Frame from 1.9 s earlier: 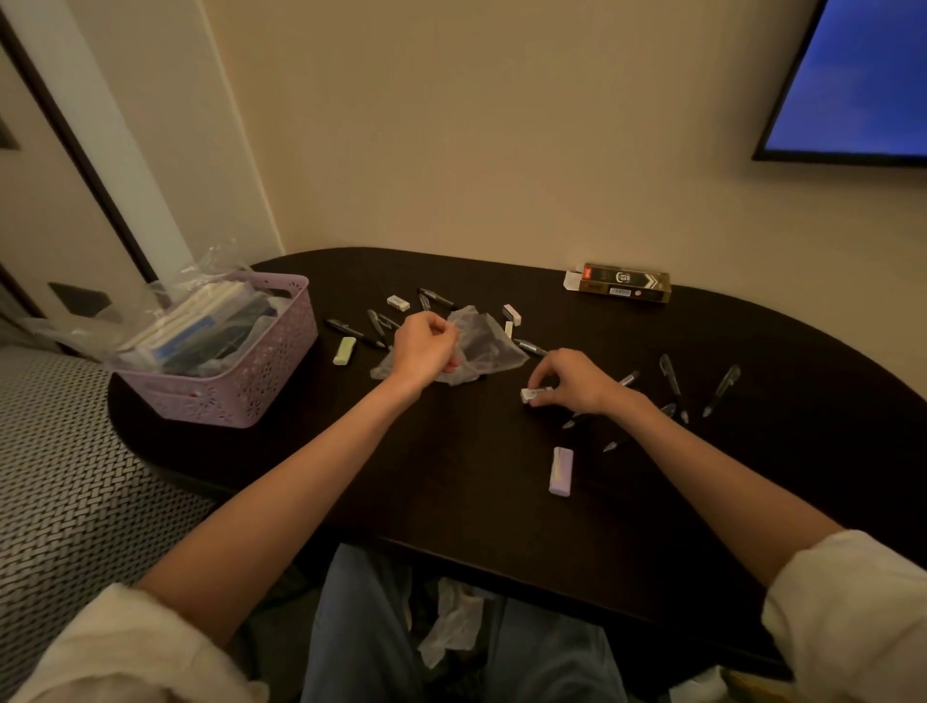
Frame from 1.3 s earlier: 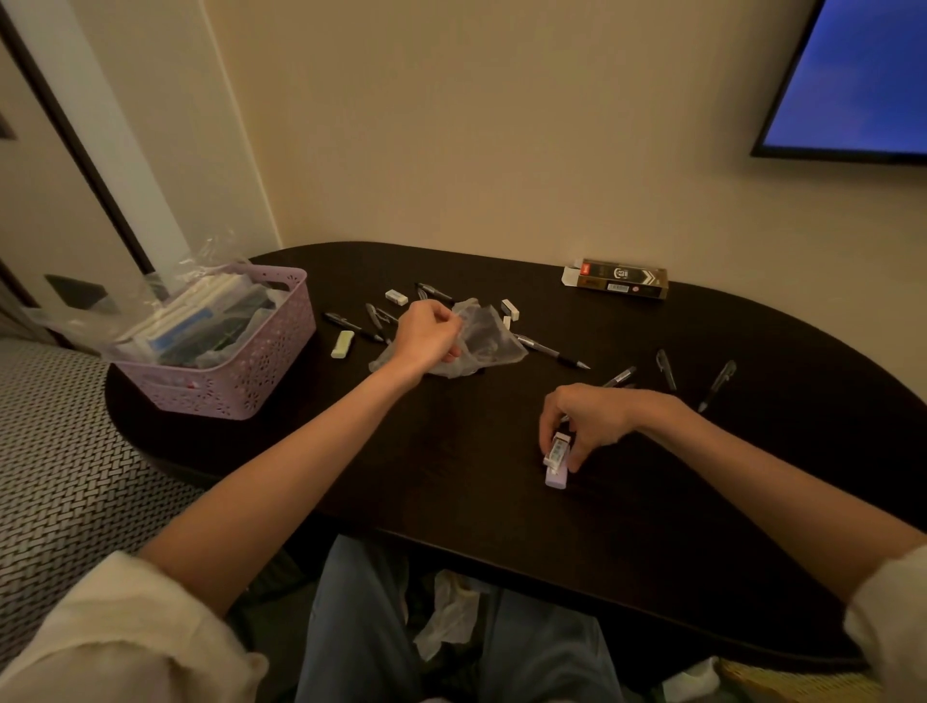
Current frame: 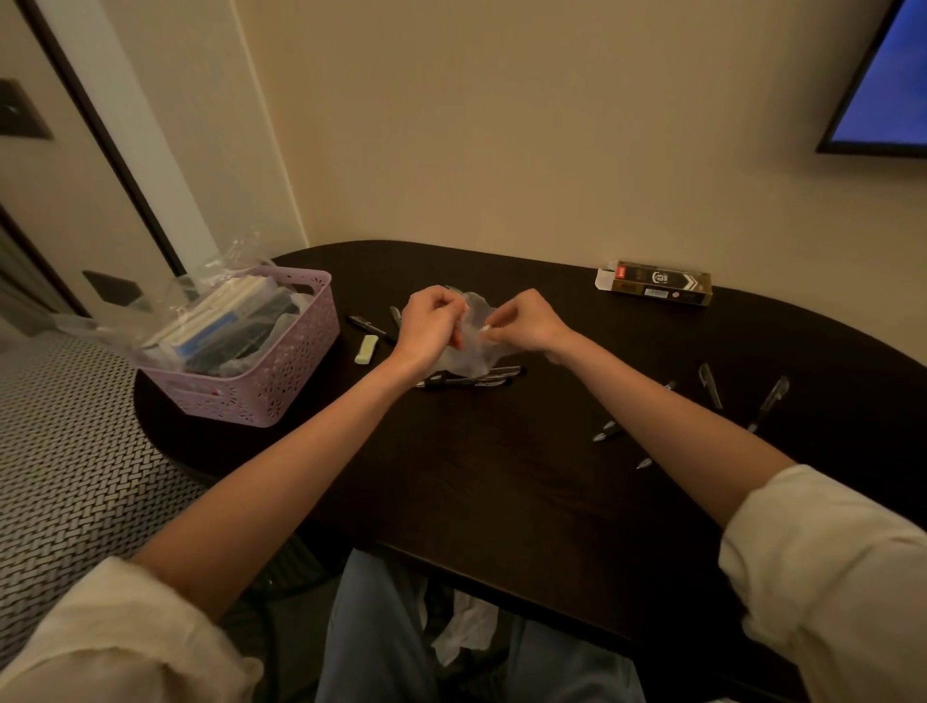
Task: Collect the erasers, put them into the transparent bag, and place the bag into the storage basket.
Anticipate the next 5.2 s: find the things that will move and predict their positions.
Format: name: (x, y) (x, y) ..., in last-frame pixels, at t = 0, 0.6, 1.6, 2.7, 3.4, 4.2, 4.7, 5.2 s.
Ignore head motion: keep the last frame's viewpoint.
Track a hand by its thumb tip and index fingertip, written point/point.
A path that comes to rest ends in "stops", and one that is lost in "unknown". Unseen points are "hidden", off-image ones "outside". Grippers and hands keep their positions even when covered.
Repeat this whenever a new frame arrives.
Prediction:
transparent plastic bag: (469, 339) (482, 344) (482, 346) (464, 351) (467, 372) stops
blue-sleeved eraser: hidden hidden hidden hidden (481, 324) hidden hidden (458, 291)
white eraser: (422, 299) (422, 299) (422, 299) (422, 299) (422, 299) (419, 295) (414, 278) (452, 280)
pale green eraser: (366, 349) (366, 349) (366, 349) (366, 349) (366, 349) (374, 328) (373, 315) (439, 267)
left hand: (457, 302)/(469, 310) (477, 298)/(465, 312) (477, 296)/(472, 318) (447, 304)/(459, 320) (364, 305)/(373, 303) (380, 330)/(364, 313) (375, 310)/(361, 297) (443, 272)/(425, 255)
right hand: (483, 334)/(486, 332) (551, 297)/(547, 289) (519, 323)/(544, 325) (478, 329)/(478, 330) (490, 324)/(474, 316) (418, 292)/(421, 288) (413, 276)/(415, 271) (448, 253)/(433, 268)

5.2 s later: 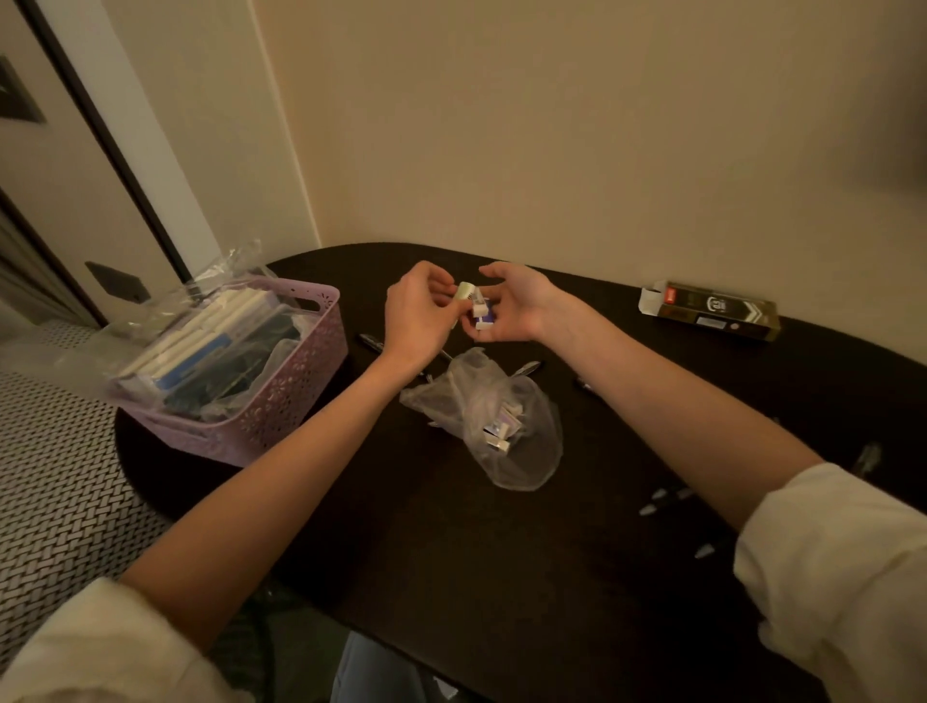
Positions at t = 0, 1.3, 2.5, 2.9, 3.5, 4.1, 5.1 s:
transparent plastic bag: (492, 416) (501, 425) (497, 396) (483, 383) (448, 364) (451, 446) (461, 438)
pale green eraser: (465, 293) (545, 432) hidden hidden hidden hidden hidden
left hand: (469, 298)/(449, 277) (457, 391)/(470, 403) (475, 357)/(482, 360) (465, 335)/(474, 343) (434, 268)/(440, 279) (441, 373)/(447, 373) (431, 408)/(432, 407)
right hand: (476, 275)/(457, 291) (506, 400)/(506, 409) (545, 345)/(526, 336) (534, 369)/(530, 376) (454, 263)/(448, 257) (466, 312)/(439, 337) (483, 388)/(458, 424)

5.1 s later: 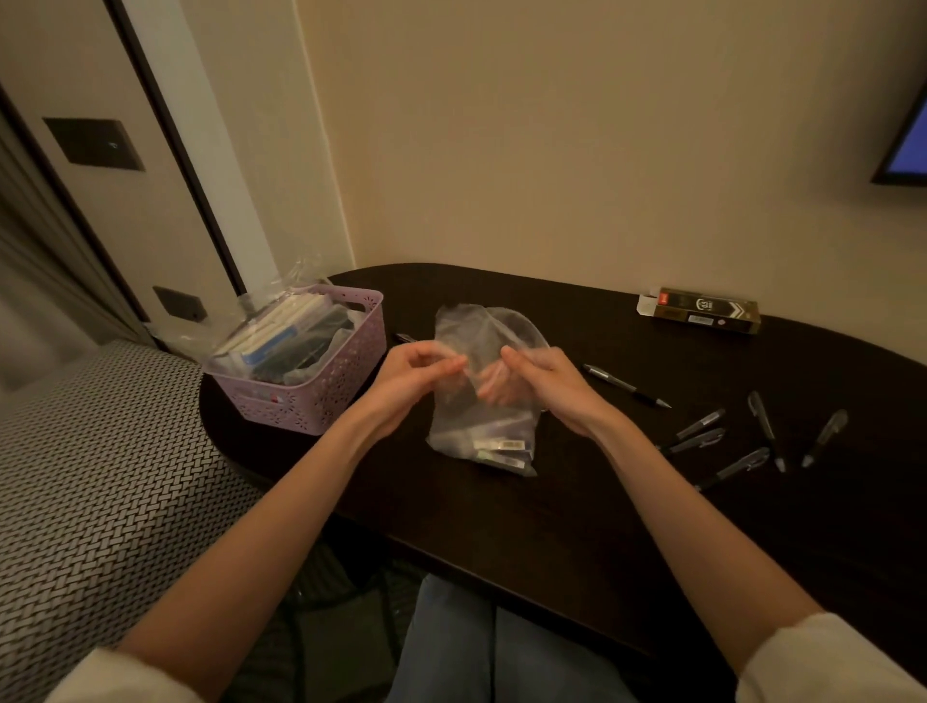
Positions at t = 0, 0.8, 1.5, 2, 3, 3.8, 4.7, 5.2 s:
transparent plastic bag: (487, 399) (482, 413) (481, 419) (476, 432) (475, 439) (473, 450) (471, 460) (463, 455)
pale green eraser: hidden (497, 478) (496, 479) (496, 479) (496, 480) (495, 479) (493, 480) (485, 457)
left hand: (465, 365)/(465, 366) (480, 428)/(465, 393) (455, 370)/(460, 364) (429, 370)/(448, 378) (449, 399)/(456, 388) (463, 432)/(460, 392) (448, 465)/(453, 445) (430, 479)/(442, 441)
right hand: (505, 350)/(485, 381) (512, 389)/(501, 386) (527, 381)/(510, 376) (549, 375)/(521, 392) (528, 407)/(522, 397) (518, 433)/(516, 412) (490, 470)/(495, 451) (484, 479)/(488, 445)

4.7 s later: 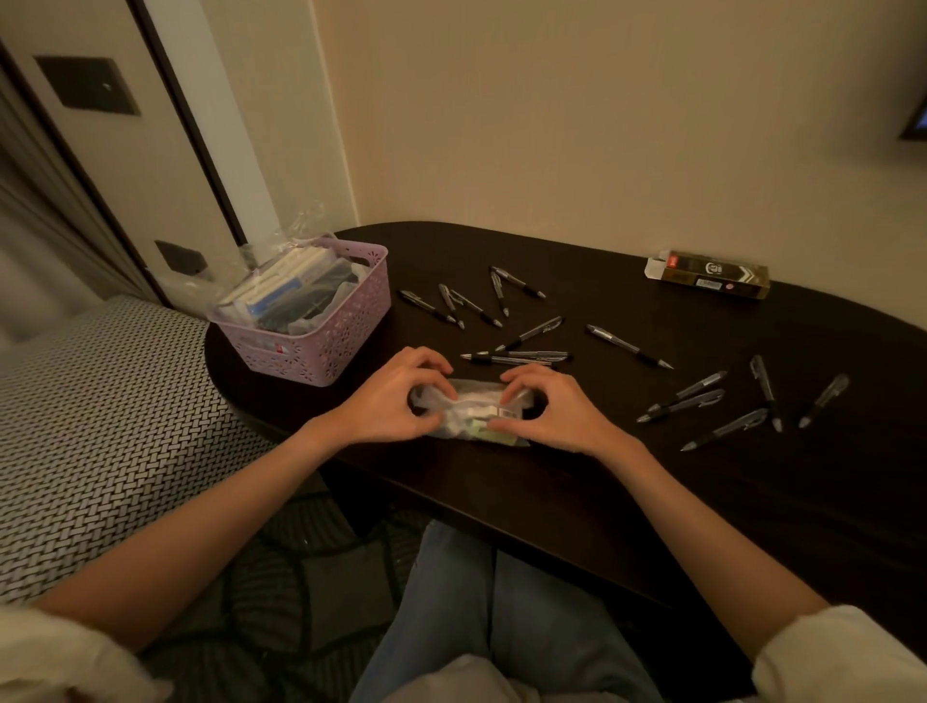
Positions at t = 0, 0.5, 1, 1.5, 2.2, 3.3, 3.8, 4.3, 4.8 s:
transparent plastic bag: (472, 412) (464, 408) (425, 288) (356, 206) (359, 241) stops
pale green eraser: (494, 432) (486, 410) hidden hidden hidden hidden hidden hidden hidden
left hand: (450, 416)/(456, 398) (432, 430)/(445, 394) (392, 278)/(400, 276) (332, 182)/(338, 176) (349, 220)/(355, 213) (353, 249)/(357, 228) (353, 254)/(352, 248) (381, 228)/(386, 205) (518, 287)/(527, 259)
right hand: (491, 421)/(496, 404) (485, 431)/(490, 399) (433, 305)/(443, 283) (352, 224)/(372, 214) (366, 251)/(371, 239) (369, 255)/(379, 254) (371, 252)/(381, 251) (458, 254)/(463, 244) (633, 319)/(640, 303)

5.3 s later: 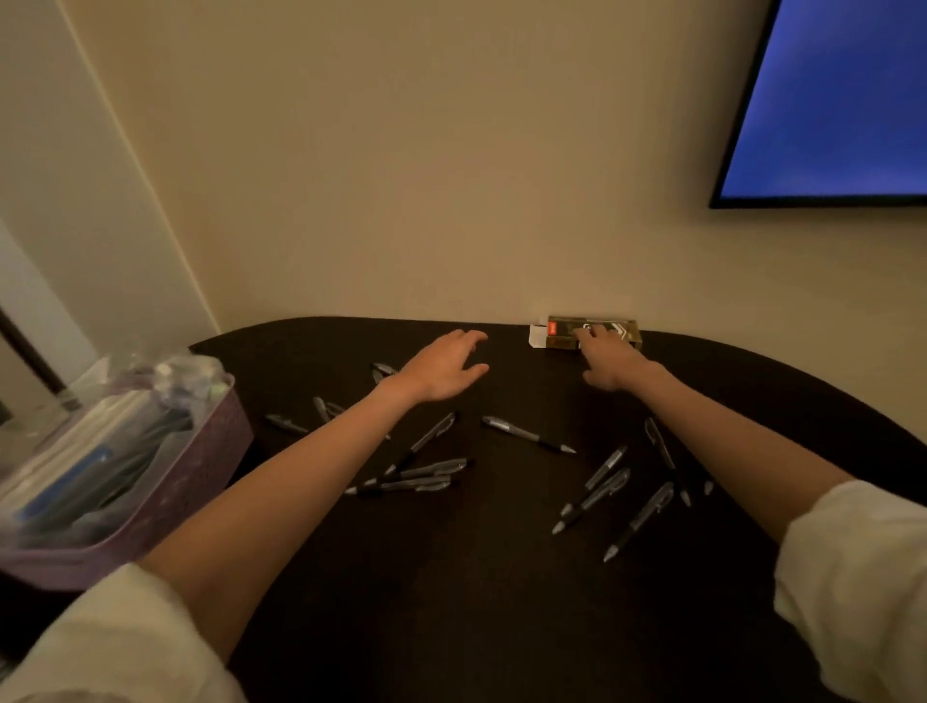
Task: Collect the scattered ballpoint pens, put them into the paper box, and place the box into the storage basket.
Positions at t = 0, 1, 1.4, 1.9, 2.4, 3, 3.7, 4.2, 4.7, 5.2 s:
black and gold paper pen box: (591, 333) (565, 361) (515, 359) (363, 420) (319, 471) (295, 459) (312, 442) (304, 431) (310, 432) (314, 427)
black ballpoint pen: (422, 442) (422, 442) (422, 442) (422, 442) (408, 439) (348, 363) (330, 446) (318, 440) hidden hidden
left hand: (487, 364)/(485, 332) (514, 352)/(498, 320) (472, 312)/(470, 316) (332, 353)/(352, 364) (326, 464)/(317, 411) (305, 462)/(273, 400) (327, 480)/(285, 405) (317, 455)/(271, 399) (312, 463)/(268, 409) (316, 463)/(279, 407)
right hand: (587, 374)/(580, 334) (545, 370)/(566, 338) (484, 357)/(507, 343) (443, 402)/(429, 394) (440, 426)/(435, 423) (392, 340)/(392, 344) (324, 434)/(317, 428) (330, 442)/(326, 430) (336, 421)/(333, 427) (421, 464)/(410, 461)

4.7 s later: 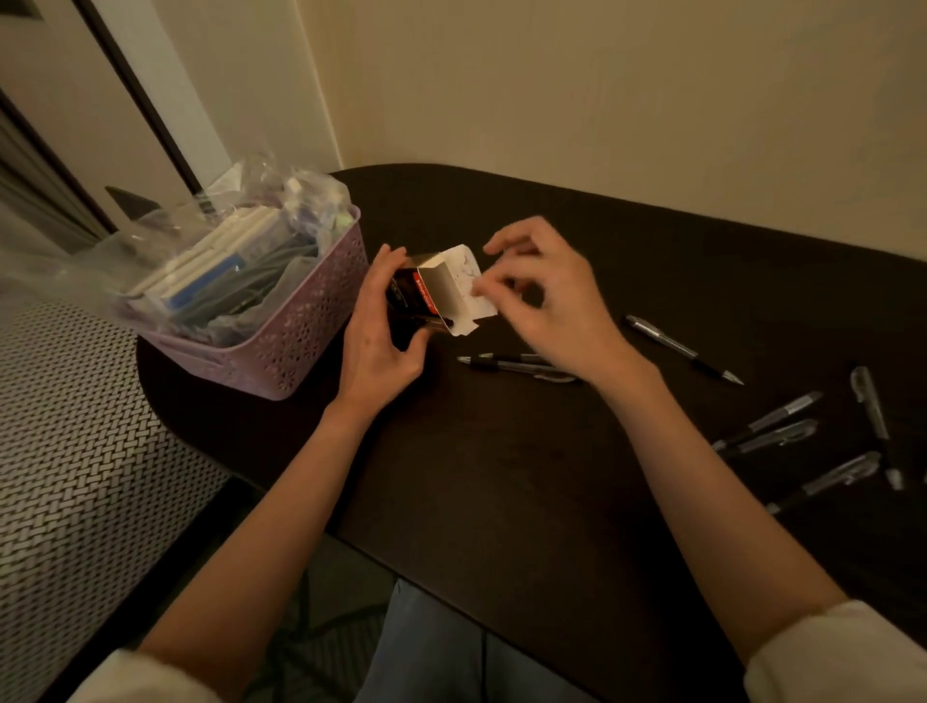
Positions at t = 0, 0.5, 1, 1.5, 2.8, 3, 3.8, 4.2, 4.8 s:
black ballpoint pen: (521, 358) (529, 358) (531, 239) (488, 300) (468, 317) hidden hidden hidden hidden
black ballpoint pen: (517, 368) (517, 368) (517, 368) (517, 368) (517, 368) (517, 368) (523, 344) (516, 282) (468, 298)
right hand: (474, 281)/(469, 287) (545, 354)/(536, 347) (521, 230)/(519, 232) (482, 308)/(485, 290) (472, 321)/(457, 310) (477, 299)/(464, 298) (531, 341)/(529, 339) (501, 284)/(498, 270) (465, 304)/(458, 285)

